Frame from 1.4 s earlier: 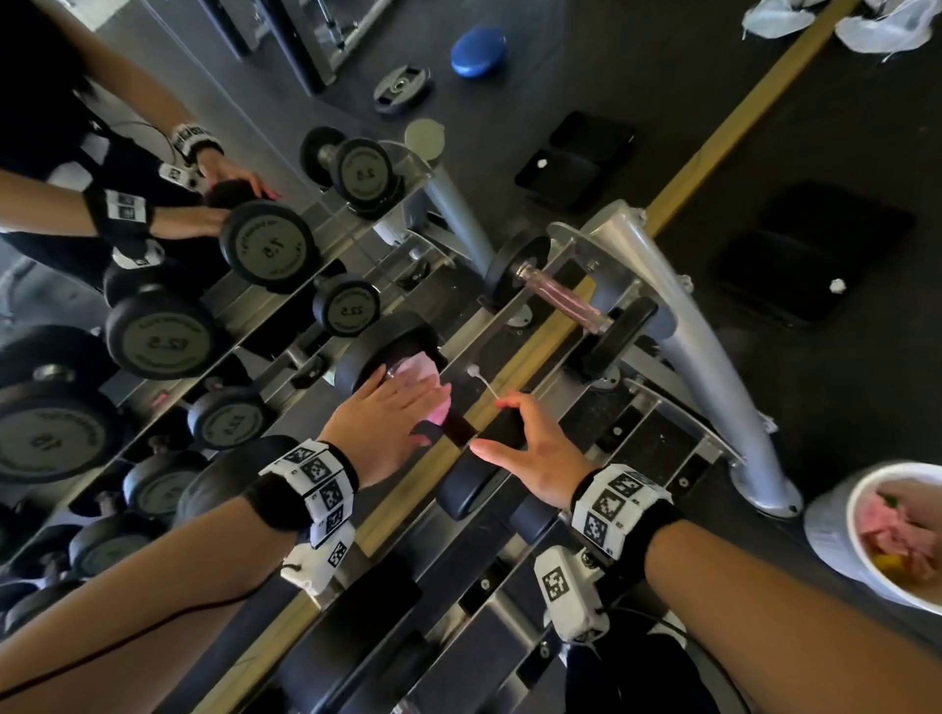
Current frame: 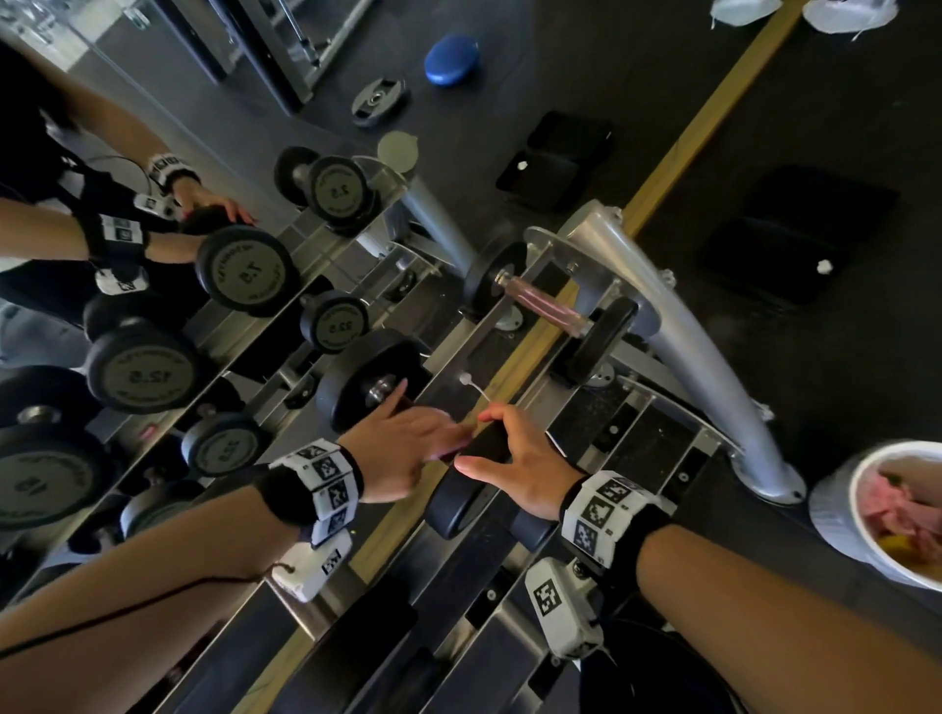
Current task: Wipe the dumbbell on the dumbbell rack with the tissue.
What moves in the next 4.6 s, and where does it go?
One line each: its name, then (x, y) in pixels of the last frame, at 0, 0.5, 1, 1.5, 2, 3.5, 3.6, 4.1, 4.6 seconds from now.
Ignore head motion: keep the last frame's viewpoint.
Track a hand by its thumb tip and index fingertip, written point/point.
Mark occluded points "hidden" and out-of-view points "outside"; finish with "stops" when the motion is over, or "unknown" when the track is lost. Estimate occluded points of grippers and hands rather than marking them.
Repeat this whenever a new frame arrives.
pink tissue: hidden (434, 440) hidden hidden hidden (424, 460) (402, 445) (430, 451) (453, 414)
left hand: (413, 466)/(476, 420) (445, 440)/(465, 420) (435, 415)/(444, 427) (438, 416)/(441, 433) (428, 416)/(437, 418) (425, 443)/(421, 434) (404, 439)/(399, 425) (433, 450)/(429, 431) (456, 429)/(448, 392)
right hand: (460, 463)/(479, 420) (460, 464)/(477, 421) (460, 466)/(478, 422) (462, 465)/(478, 424) (460, 463)/(476, 425) (461, 463)/(472, 427) (459, 463)/(472, 428) (460, 457)/(471, 426) (496, 413)/(490, 403)

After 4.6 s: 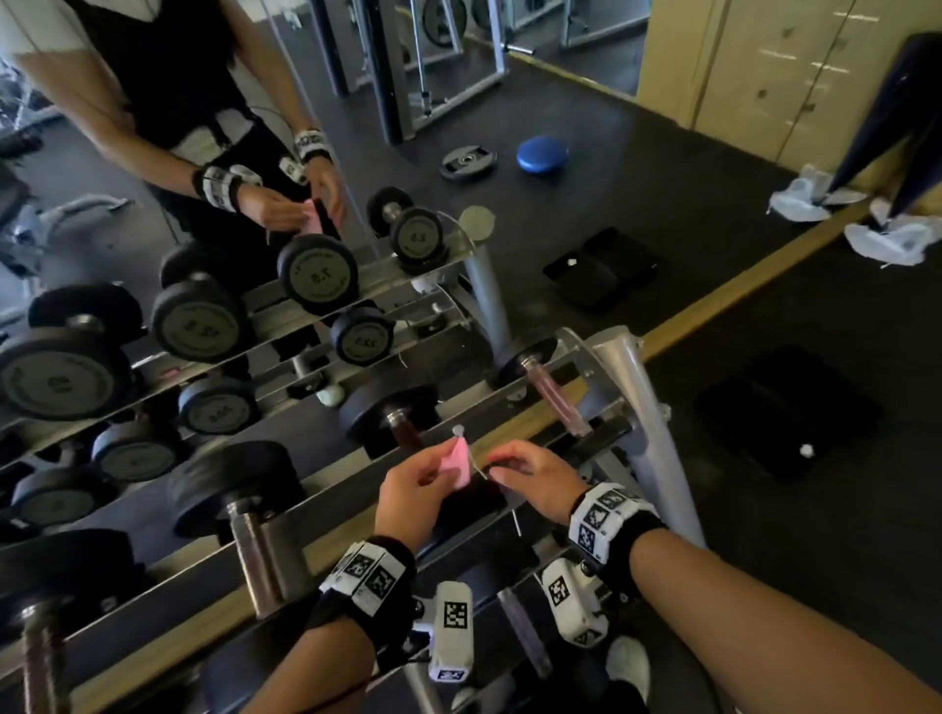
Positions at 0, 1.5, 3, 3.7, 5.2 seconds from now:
pink tissue: (456, 462) (571, 419) (566, 381) (583, 414) (589, 421)
left hand: (454, 476)/(458, 443) (577, 429)/(586, 422) (557, 369)/(577, 360) (565, 418)/(595, 417) (586, 416)/(594, 427)
right hand: (491, 475)/(488, 464) (601, 430)/(611, 412) stops

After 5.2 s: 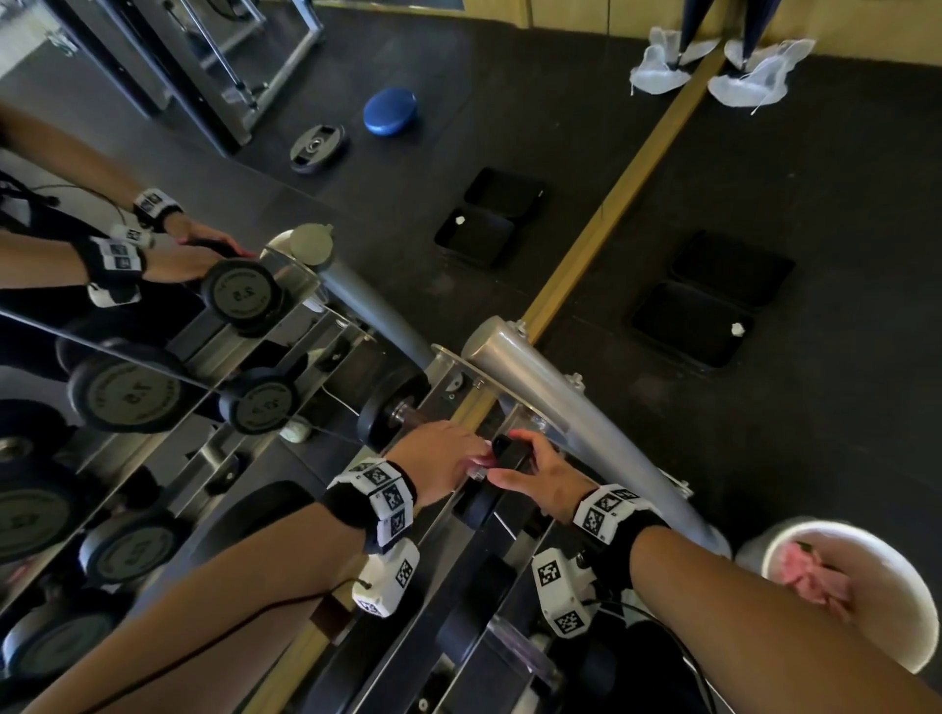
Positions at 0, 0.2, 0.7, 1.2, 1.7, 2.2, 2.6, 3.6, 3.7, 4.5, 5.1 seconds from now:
pink tissue: (481, 461) (443, 432) (437, 421) (462, 444) (419, 456) (418, 445) (449, 467) (427, 445) (439, 457) (425, 427) (431, 428)
left hand: (475, 458)/(489, 464) (439, 434)/(455, 431) (431, 433)/(451, 425) (456, 454)/(480, 451) (412, 443)/(403, 436) (415, 435)/(407, 427) (439, 460)/(433, 442) (426, 440)/(414, 425) (436, 449)/(424, 435) (426, 435)/(436, 410) (430, 437)/(444, 422)

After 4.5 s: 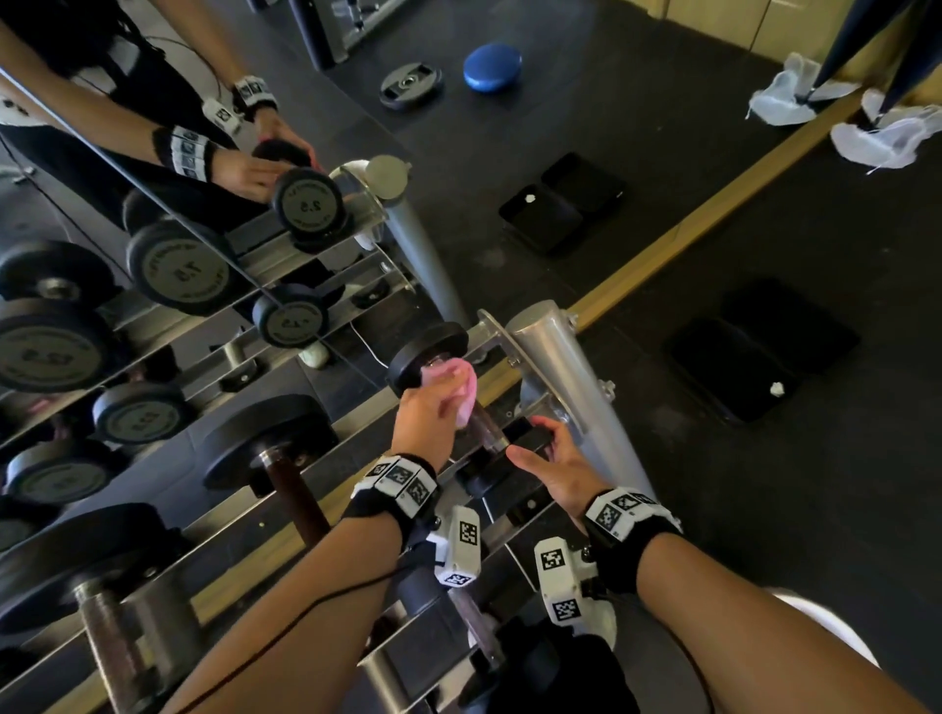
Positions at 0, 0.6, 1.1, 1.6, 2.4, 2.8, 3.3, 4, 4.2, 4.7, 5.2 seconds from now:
pink tissue: (456, 387) (461, 390) (467, 400) (478, 413) (449, 398) (462, 412) (459, 403) (420, 568) (375, 685) outside (448, 704)
left hand: (455, 394)/(472, 373) (457, 398)/(474, 388) (446, 429)/(478, 410) (476, 427)/(491, 418) (439, 389)/(432, 372) (469, 440)/(474, 416) (464, 409)/(466, 399) (401, 574)/(398, 560) (343, 671)/(346, 650) outside outside/(430, 703)
right hand: (503, 455)/(524, 420) (503, 458)/(522, 424) (505, 458)/(524, 423) (502, 459)/(524, 426) (502, 459)/(522, 425) (504, 456)/(523, 423) (503, 457)/(522, 424) (435, 533)/(397, 497) (371, 697)/(363, 674) outside (438, 699)/(423, 685)

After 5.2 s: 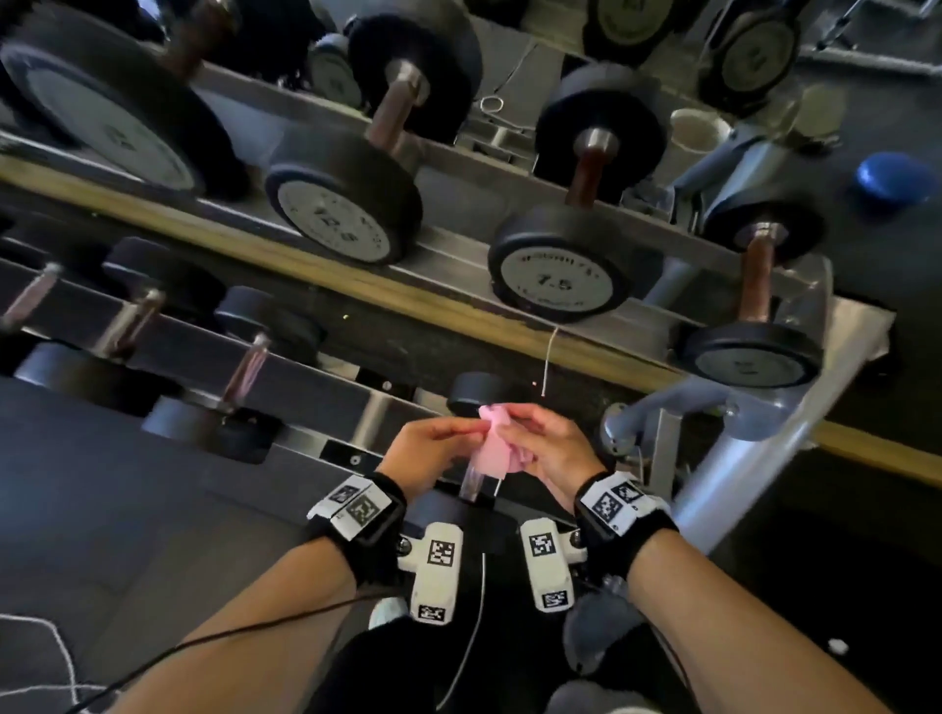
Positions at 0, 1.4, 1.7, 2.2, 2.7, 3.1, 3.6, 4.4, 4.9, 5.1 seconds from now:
pink tissue: (497, 443) (469, 473) (468, 454) (475, 455) (493, 443) (488, 465) (484, 481) (491, 479) (496, 449) (495, 451)
left hand: (477, 445)/(484, 429) (459, 503)/(453, 499) stops
right hand: (498, 431)/(494, 413) (490, 489)/(456, 488) (489, 465)/(458, 454) (496, 471)/(468, 456) (499, 452)/(487, 430) (487, 470)/(484, 465) (483, 488)/(481, 483) (490, 479)/(487, 474) (493, 466)/(491, 437) (495, 456)/(491, 441)

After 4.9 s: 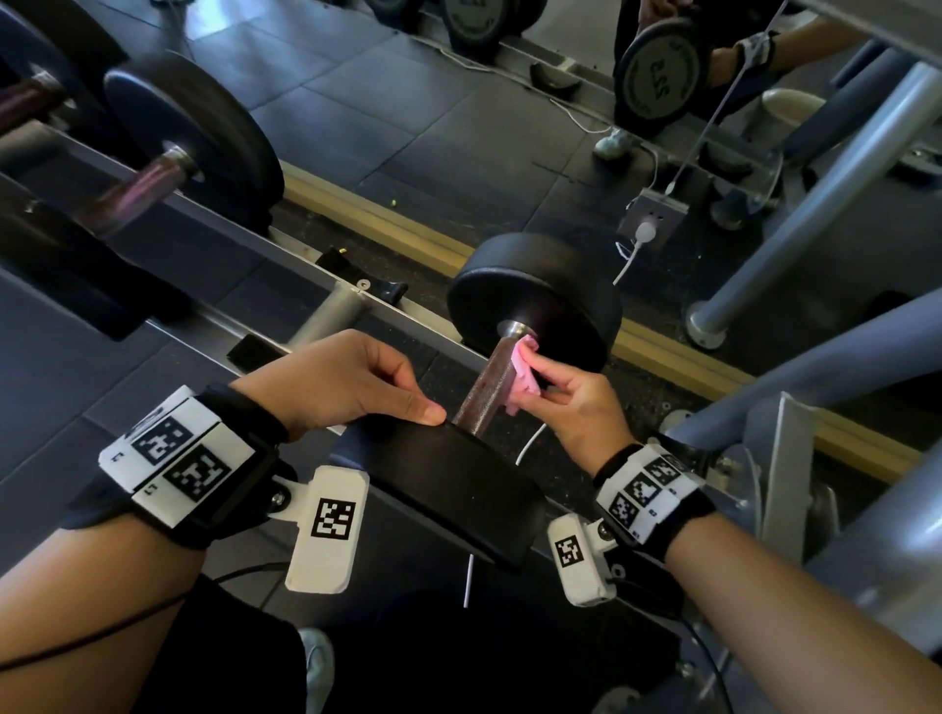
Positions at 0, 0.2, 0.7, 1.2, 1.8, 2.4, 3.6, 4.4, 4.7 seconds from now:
pink tissue: (523, 372) (522, 373) (520, 381) (468, 361) (462, 407) (475, 361) (535, 404) (509, 418) (524, 398)
left hand: (435, 415)/(421, 415) (438, 418)/(421, 416) (437, 414)/(426, 413) (415, 406)/(412, 381) (409, 403)/(410, 377) (413, 402)/(412, 373) (412, 407)/(419, 375) stops
right hand: (514, 400)/(517, 352) (520, 385)/(517, 350) (515, 372)/(493, 352) (488, 371)/(461, 379) (491, 395)/(450, 399) (507, 376)/(463, 372) (548, 400)/(527, 374) (508, 425)/(504, 411) (527, 400)/(530, 397)

